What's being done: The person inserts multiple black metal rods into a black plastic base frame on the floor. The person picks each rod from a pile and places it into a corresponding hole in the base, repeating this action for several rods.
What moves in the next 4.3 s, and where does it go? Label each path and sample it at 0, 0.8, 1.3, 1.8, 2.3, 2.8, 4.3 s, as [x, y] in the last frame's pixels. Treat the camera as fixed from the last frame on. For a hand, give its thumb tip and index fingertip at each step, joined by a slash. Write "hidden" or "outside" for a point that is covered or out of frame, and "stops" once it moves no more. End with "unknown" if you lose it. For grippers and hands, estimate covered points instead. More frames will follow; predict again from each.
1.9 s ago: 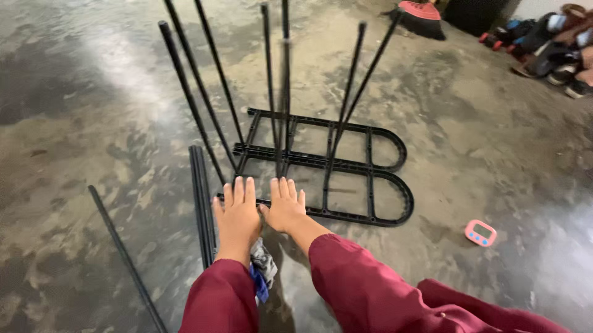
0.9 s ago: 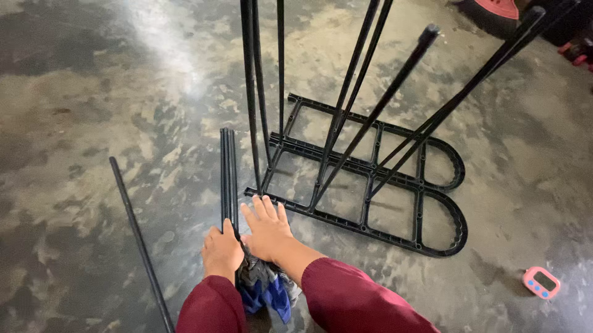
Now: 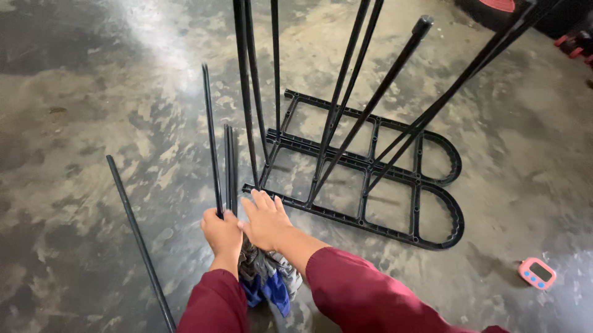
black metal rod: [213, 153] [246, 100] [310, 82] [373, 108] [386, 129] [390, 138] [399, 131]
left hand: [228, 211]/[218, 210] [280, 195]/[277, 203] [332, 186]/[328, 190] [382, 190]/[372, 191] [382, 195]/[371, 201] [386, 198]/[378, 193] [390, 189]/[383, 192]
right hand: [241, 225]/[244, 198] [250, 147]/[249, 160] [317, 137]/[337, 164] [385, 142]/[402, 174] [391, 157]/[410, 177] [396, 161]/[417, 184] [395, 128]/[391, 132]

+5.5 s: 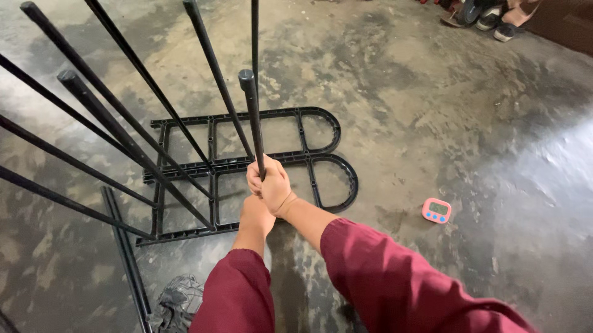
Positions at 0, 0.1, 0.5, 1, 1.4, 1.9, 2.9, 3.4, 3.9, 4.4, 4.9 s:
black metal rod: [257, 143] [256, 143] [242, 152] [262, 147] [262, 148] [260, 152] [273, 139] stops
left hand: [277, 197]/[269, 200] [277, 198]/[270, 199] [276, 195]/[270, 194] [278, 199]/[272, 201] [277, 199]/[272, 203] [280, 204]/[267, 191] [263, 220]/[248, 196] [240, 231]/[228, 207] [184, 256]/[173, 241] [149, 292]/[128, 277] [135, 305]/[138, 301]
right hand: [261, 154]/[266, 184] [261, 157]/[265, 183] [257, 162]/[259, 189] [267, 161]/[270, 187] [267, 164]/[269, 187] [270, 158]/[267, 185] [282, 164]/[269, 169] [255, 201]/[278, 192] [179, 252]/[182, 233] [148, 289]/[139, 263] [145, 301]/[134, 276]

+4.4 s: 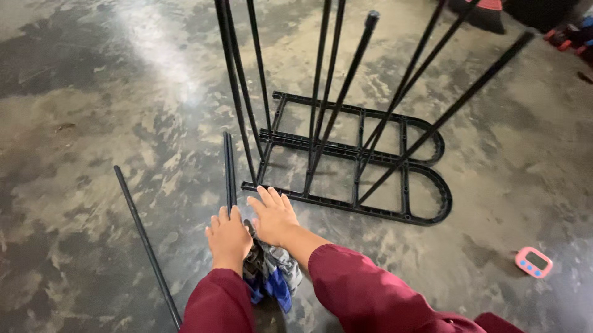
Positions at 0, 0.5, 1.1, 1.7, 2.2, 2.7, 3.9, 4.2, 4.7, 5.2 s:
black metal rod: [443, 120] [443, 120] [443, 120] [443, 120] [443, 120] [443, 120] [443, 120] [443, 120] [444, 106] [413, 99]
black metal rod: [229, 194] [229, 194] [225, 199] [221, 201] [204, 141] [222, 97] [467, 106] [466, 108] [459, 112] [465, 112]
black plastic base frame: [350, 179] [350, 179] [350, 179] [350, 179] [350, 179] [350, 179] [350, 179] [350, 179] [348, 177] [332, 175]
left hand: [247, 226]/[235, 208] [228, 234]/[227, 233] [228, 243]/[225, 241] [223, 238]/[216, 238] [238, 205]/[234, 215] [268, 194]/[263, 201] [365, 191]/[362, 180] [376, 180]/[365, 151] [381, 173]/[373, 170] [356, 169]/[349, 169]
right hand: [254, 222]/[251, 198] [244, 232]/[239, 208] [242, 230]/[240, 209] [242, 229]/[239, 208] [239, 211]/[240, 190] [243, 190]/[245, 172] [440, 128]/[454, 159] [447, 119]/[452, 145] [442, 119]/[443, 143] [449, 113]/[447, 138]

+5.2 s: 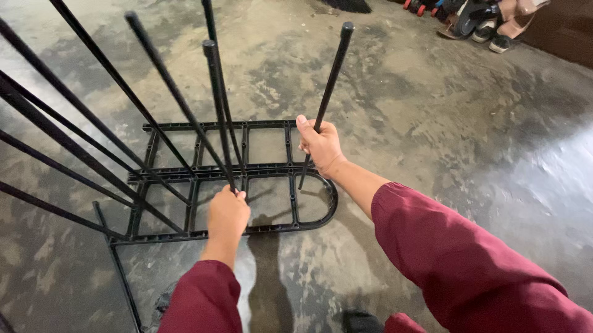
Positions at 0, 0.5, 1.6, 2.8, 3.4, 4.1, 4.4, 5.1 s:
black metal rod: [222, 130] [157, 143] [92, 173] stops
black metal rod: [322, 109] [295, 109] [244, 128] [242, 110] [237, 110] [245, 108] [244, 105] [241, 109]
black plastic base frame: [227, 203] [204, 208] [186, 217] stops
left hand: [242, 193]/[237, 194] [204, 205]/[199, 205] [232, 212]/[220, 217] [265, 166]/[262, 159] [263, 166]/[260, 163] [265, 167]/[263, 167] [265, 168]/[262, 168] [257, 188]/[239, 165]
right hand: [300, 118]/[308, 141] [277, 117]/[282, 143] [239, 131]/[248, 154] [236, 131]/[242, 149] [232, 135]/[244, 153] [239, 134]/[251, 151] stops

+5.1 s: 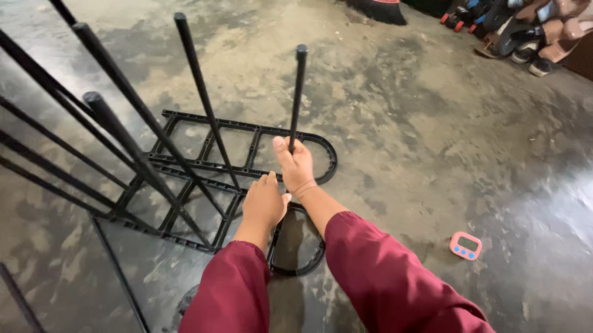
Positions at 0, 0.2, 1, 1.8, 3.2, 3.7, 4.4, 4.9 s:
black metal rod: [120, 276] [120, 276] [120, 276] [120, 276] [41, 211] outside [225, 143] [260, 173]
left hand: [287, 196]/[271, 171] [283, 201]/[267, 177] [242, 243]/[231, 216] [147, 296]/[119, 273] [113, 279]/[105, 278] [126, 233]/[135, 236] [269, 214]/[264, 208] [279, 210]/[275, 208]
right hand: [278, 140]/[285, 157] [282, 137]/[287, 153] [252, 199]/[284, 168] [158, 298]/[152, 257] [138, 294]/[134, 260] [93, 267]/[86, 220] [205, 206]/[241, 223] [241, 200]/[270, 214]

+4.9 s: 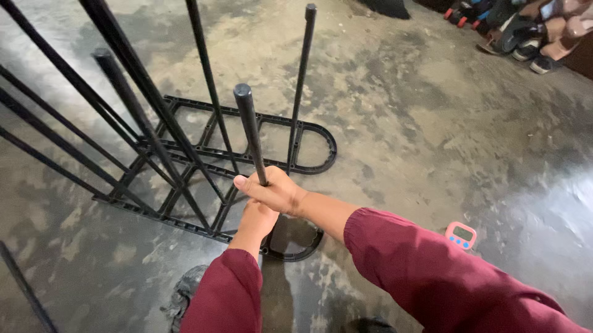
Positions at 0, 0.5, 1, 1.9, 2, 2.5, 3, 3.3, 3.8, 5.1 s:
black metal rod: [257, 157] [269, 154] [268, 154] [279, 173] [277, 173] [273, 161] [279, 159] [279, 158] [284, 154] [278, 154]
left hand: [276, 197]/[271, 194] [278, 201]/[271, 195] [279, 203]/[273, 201] [281, 211]/[276, 205] [281, 211]/[277, 205] [281, 212]/[277, 205] [280, 213]/[275, 208] [276, 216]/[270, 214] [263, 184]/[266, 169] [261, 195]/[244, 174]
right hand: [238, 181]/[266, 196] [246, 176]/[270, 195] [246, 175]/[269, 197] [258, 188]/[270, 208] [257, 188]/[269, 208] [253, 189]/[264, 207] [256, 189]/[266, 206] [256, 188]/[264, 206] [263, 185]/[263, 194] [264, 180]/[265, 188]

